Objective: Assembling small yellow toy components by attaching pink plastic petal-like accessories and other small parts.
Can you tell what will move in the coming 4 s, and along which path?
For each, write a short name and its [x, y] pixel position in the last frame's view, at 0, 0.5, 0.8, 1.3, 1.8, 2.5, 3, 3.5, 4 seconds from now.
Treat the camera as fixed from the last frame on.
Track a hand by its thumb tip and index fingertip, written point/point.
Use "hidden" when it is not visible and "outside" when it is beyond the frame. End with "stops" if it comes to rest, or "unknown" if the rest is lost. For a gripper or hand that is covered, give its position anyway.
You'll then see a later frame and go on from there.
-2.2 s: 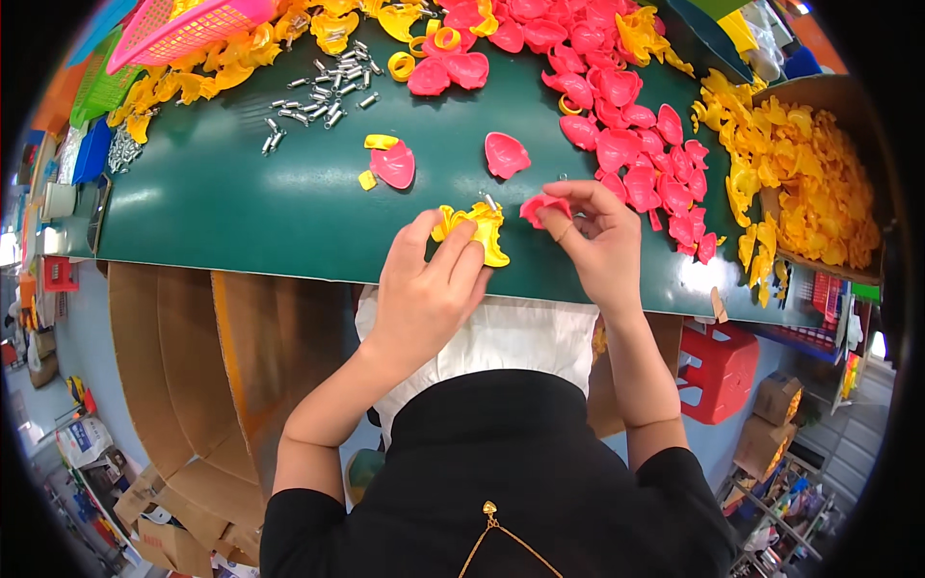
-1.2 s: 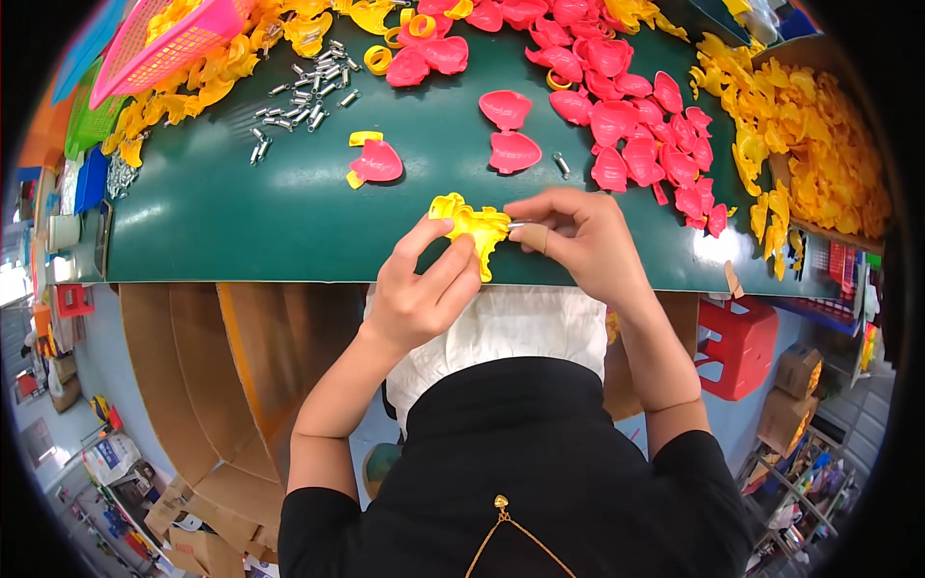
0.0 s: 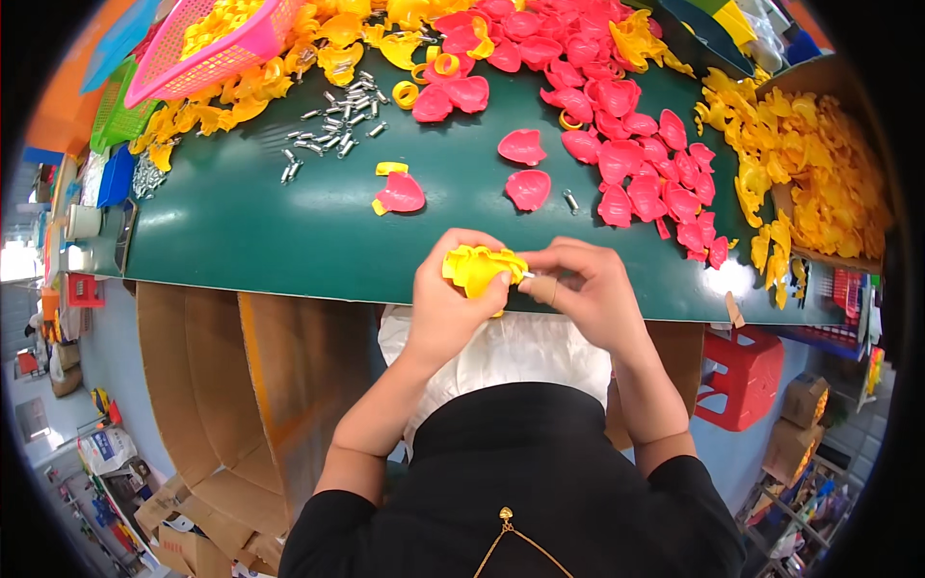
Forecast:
yellow toy shell half: [481, 269] [494, 240] [495, 253] [494, 253] [498, 252] [522, 279] [503, 270] stops
pink plastic petal: [528, 189] [533, 195] [500, 231] [496, 231] [498, 235] [505, 259] [487, 253] stops
pink plastic petal: [522, 146] [525, 160] [475, 204] [459, 198] stops
small metal pin: [528, 275] [533, 240] hidden hidden hidden [530, 234] [507, 227] stops
pink plastic petal: hidden hidden hidden hidden hidden [589, 145] [589, 145] [589, 145] [547, 165]
left hand: [507, 283]/[487, 245] [486, 287]/[502, 258] [486, 289]/[498, 264] [486, 289]/[500, 265] [492, 286]/[505, 264] [483, 241]/[526, 233] [461, 244]/[507, 231] stops
right hand: [530, 285]/[520, 260] [538, 183]/[530, 160] [514, 227]/[513, 206] [509, 230]/[510, 220] [513, 244]/[513, 224] [657, 82]/[656, 72] [656, 84]/[647, 77] [625, 156]/[617, 144] [611, 182]/[608, 169]

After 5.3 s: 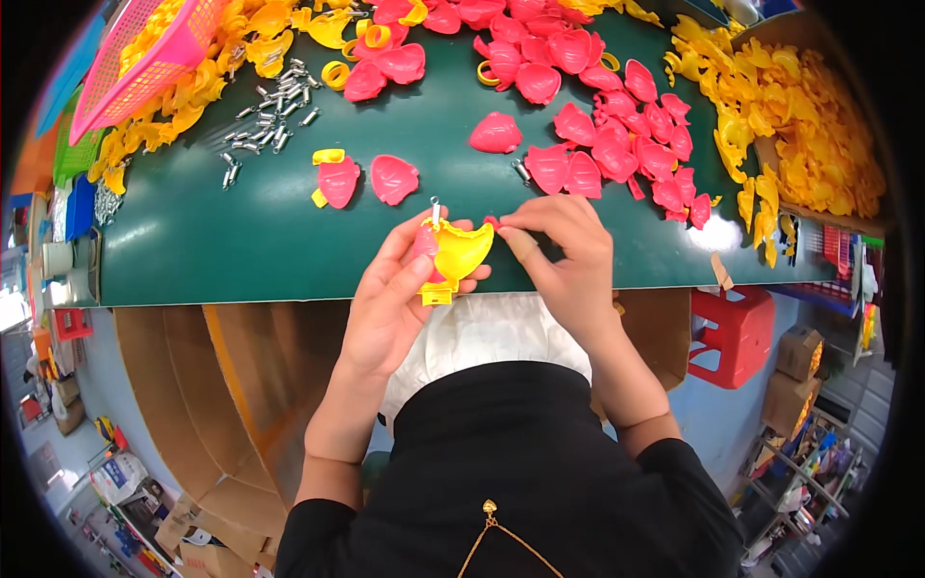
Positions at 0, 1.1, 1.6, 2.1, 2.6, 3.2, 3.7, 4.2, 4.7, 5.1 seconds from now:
yellow toy shell half: [457, 254] [470, 255] [506, 268] [484, 241] [503, 255] [511, 257] [495, 248] [510, 233] [536, 201] [503, 196]
pink plastic petal: [423, 249] [445, 242] [473, 270] [468, 268] [512, 288] [534, 280] [531, 251] hidden hidden hidden
small metal pin: [435, 212] [459, 205] [461, 227] [433, 231] [475, 268] [487, 256] [486, 233] [557, 217] [584, 185] [549, 183]
small pink toothed strip: [491, 223] [478, 224] [494, 241] [465, 218] [492, 238] [494, 244] [464, 247] [520, 221] [564, 182] [516, 183]
yellow toy shell half: [731, 142] [731, 142] [731, 142] [641, 180] [572, 242] [552, 275] [503, 270] [505, 245] [537, 211] [499, 207]
yellow plastic ring: [335, 74] [335, 74] [335, 74] [335, 74] [335, 74] [335, 74] [335, 74] [335, 74] [470, 224] [472, 213]
left hand: [423, 252]/[440, 208] [443, 245]/[464, 204] [439, 245]/[484, 217] [437, 260]/[480, 198] [495, 290]/[485, 199] [514, 297]/[490, 200] [477, 287]/[466, 222] [336, 109]/[328, 96] [446, 219]/[449, 205] [428, 218]/[435, 184]
right hand: [509, 234]/[513, 221] [497, 234]/[499, 225] [598, 198]/[598, 181] [638, 213]/[642, 151] [559, 274]/[577, 212] [515, 308]/[525, 226] [507, 301]/[518, 235] [496, 267]/[494, 206] [546, 211]/[538, 158] [498, 217]/[498, 165]

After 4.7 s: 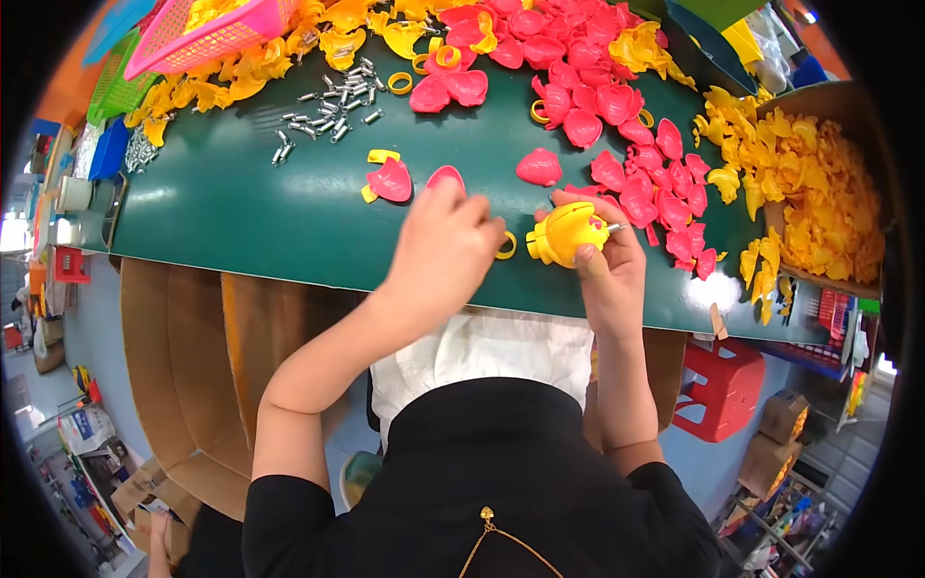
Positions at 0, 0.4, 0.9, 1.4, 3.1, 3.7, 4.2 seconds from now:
yellow toy shell half: [569, 234] [540, 226] [513, 229] [645, 367] hidden hidden hidden
pink plastic petal: [445, 179] [445, 179] [445, 179] [445, 179] [531, 172] [478, 206] [461, 231]
small metal pin: [613, 227] [583, 221] [543, 223] hidden hidden hidden hidden
small pink toothed strip: [597, 221] [554, 215] [511, 222] hidden hidden hidden hidden
yellow toy shell half: [569, 243] [535, 234] [516, 240] [645, 372] hidden hidden hidden
yellow toy shell half: hidden hidden hidden hidden [468, 221] [464, 246] [456, 248]
left hand: [483, 237]/[488, 225] [472, 232]/[483, 203] [493, 247]/[491, 215] [320, 120]/[328, 107] [483, 284]/[473, 242] [455, 277]/[456, 262] [454, 278]/[467, 253]
right hand: [578, 244]/[576, 197] [533, 243]/[540, 197] [503, 256]/[517, 215] [623, 349]/[628, 319] [538, 182]/[542, 172] [496, 206]/[491, 188] [477, 225]/[473, 210]

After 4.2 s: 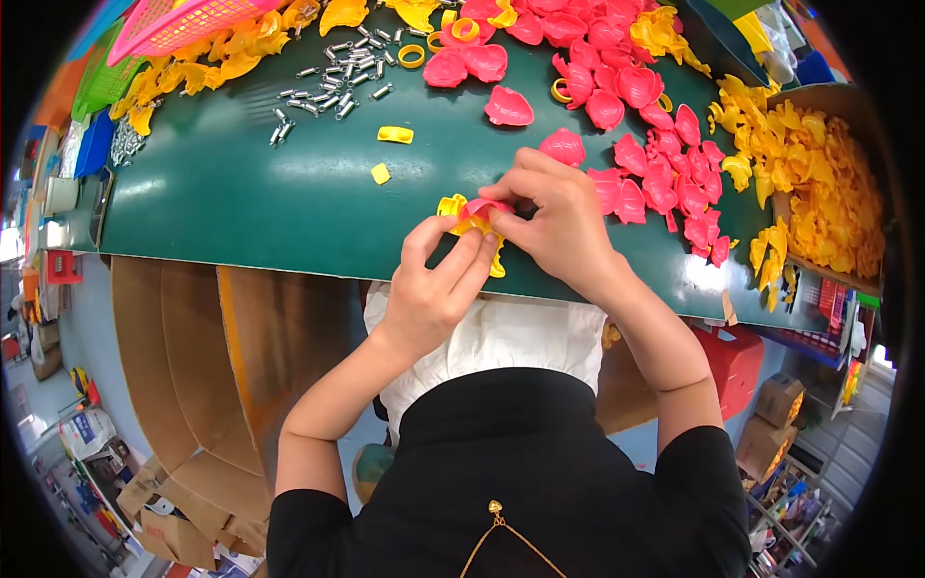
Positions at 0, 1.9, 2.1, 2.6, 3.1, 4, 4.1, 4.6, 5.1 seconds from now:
pink plastic petal: [481, 212] [519, 227] [517, 231] [527, 232] [493, 222] [521, 250] [527, 255] [531, 289] [538, 239]
yellow toy shell half: [474, 231] [532, 243] [532, 246] [530, 244] [504, 241] [530, 276] [533, 278] [531, 291] [528, 244]
small pink toothed strip: hidden [595, 249] [595, 249] [553, 234] [519, 239] [546, 277] [549, 280] [546, 302] [550, 287]
small metal pin: [582, 188] [582, 188] [582, 188] [582, 188] [576, 211] [563, 256] [563, 259] [563, 275] [569, 242]
left hand: [471, 262]/[486, 236] [505, 273]/[536, 250] [511, 279]/[531, 254] [518, 282]/[539, 255] [497, 274]/[496, 253] [525, 308]/[519, 284] [527, 310]/[521, 288] [525, 325]/[523, 304] [522, 244]/[505, 183]
right hand: [497, 206]/[493, 191] [613, 258]/[610, 247] [618, 254]/[625, 241] [557, 247]/[562, 233] [542, 155]/[544, 146] [572, 258]/[562, 242] [568, 262]/[559, 238] [558, 278]/[540, 270] [567, 243]/[552, 231]

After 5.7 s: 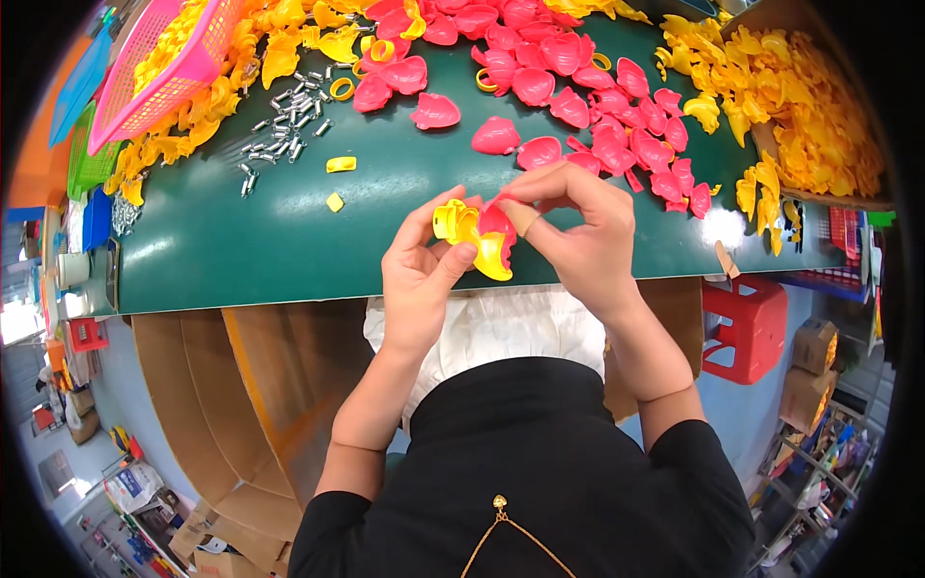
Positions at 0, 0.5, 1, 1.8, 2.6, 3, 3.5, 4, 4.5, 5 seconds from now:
pink plastic petal: [496, 220] [479, 212] [470, 218] [475, 245] [495, 252] [488, 275] [491, 237] [505, 273] [513, 277] [521, 275]
yellow toy shell half: [478, 238] [481, 241] [475, 245] [461, 260] [486, 269] [516, 291] [512, 225] [491, 238] stops
small pink toothed strip: [507, 254] [511, 258] [502, 259] hidden [512, 280] [509, 264] [505, 243] [500, 220] [509, 222] [495, 223]
small metal pin: hidden hidden hidden [515, 262] [528, 253] [514, 240] [470, 194] [487, 252] [502, 255] [501, 251]
yellow toy shell half: [702, 111] [702, 111] [702, 111] [702, 111] [702, 111] [705, 116] [724, 124] [538, 237] [539, 237] [524, 239]
left hand: [476, 246]/[457, 189] [474, 240]/[460, 189] [467, 241]/[436, 190] [492, 264]/[470, 215] [481, 272]/[464, 221] [473, 252]/[531, 246] [476, 234]/[502, 177] [516, 296]/[489, 178] [527, 294]/[499, 179] [505, 270]/[480, 181]
right hand: [505, 216]/[514, 197] [497, 209]/[494, 197] [499, 237]/[479, 215] [501, 276]/[491, 242] [524, 267]/[510, 249] [707, 131]/[689, 96] [710, 150]/[717, 105] [528, 284]/[523, 199] [524, 283]/[523, 196] [505, 292]/[504, 201]

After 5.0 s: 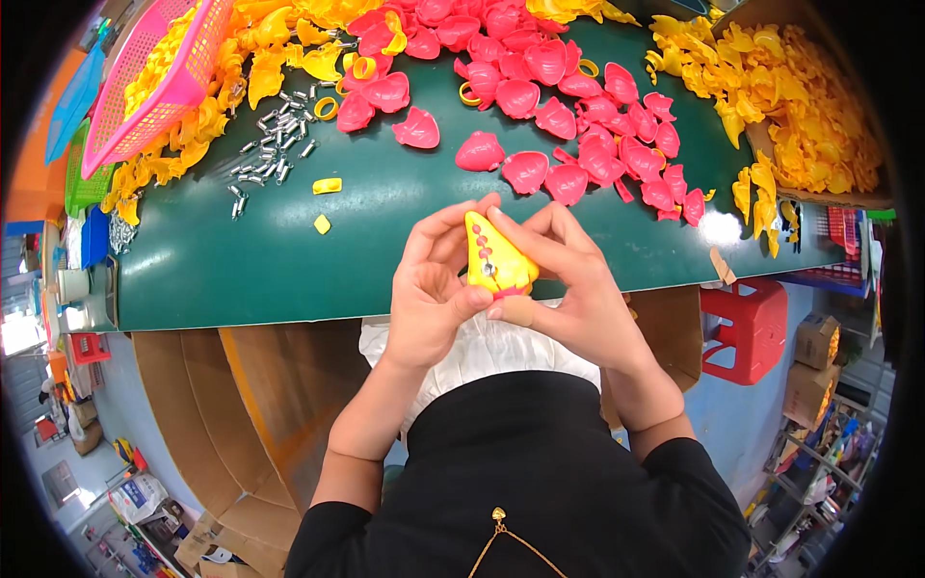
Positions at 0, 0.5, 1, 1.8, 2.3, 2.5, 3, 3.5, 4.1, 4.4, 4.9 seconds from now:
pink plastic petal: [509, 293] [479, 255] [475, 246] hidden hidden hidden hidden hidden hidden hidden hidden
yellow toy shell half: [480, 256] [461, 245] [447, 243] [475, 244] [477, 241] [534, 203] [433, 229] [438, 231] [666, 337] [622, 341] hidden
small pink toothed strip: [481, 241] [449, 248] [417, 256] [476, 251] [484, 239] [469, 235] [432, 224] [443, 224] hidden hidden hidden
small metal pin: [488, 269] [431, 237] [430, 235] [515, 247] [518, 237] [585, 196] [528, 205] [471, 217] hidden hidden hidden
yellow toy shell half: [510, 257] [489, 264] [457, 266] [475, 263] [474, 255] [537, 217] [434, 241] [444, 245] [668, 340] [622, 344] hidden
yellow plastic ring: [327, 108] [327, 108] [327, 108] [327, 108] [333, 108] [396, 191] hidden hidden hidden hidden hidden
yellow toy shell half: hidden hidden hidden hidden hidden hidden hidden hidden hidden [232, 55] [307, 210]
left hand: [490, 290]/[466, 199] [454, 264]/[439, 236] [423, 282]/[414, 234] [466, 275]/[460, 229] [332, 119]/[327, 106] [393, 201]/[385, 179] [422, 261]/[407, 206] [425, 231]/[419, 218] [268, 76]/[256, 59] [262, 86]/[248, 66] [296, 203]/[278, 194]
right hand: [493, 310]/[490, 219] [479, 294]/[479, 215] [479, 289]/[475, 222] [481, 290]/[470, 230] [483, 279]/[482, 218] [527, 248]/[539, 176] [453, 259]/[435, 201] [436, 244]/[428, 214] [659, 337]/[658, 317] [587, 265]/[584, 247] [334, 104]/[335, 99]

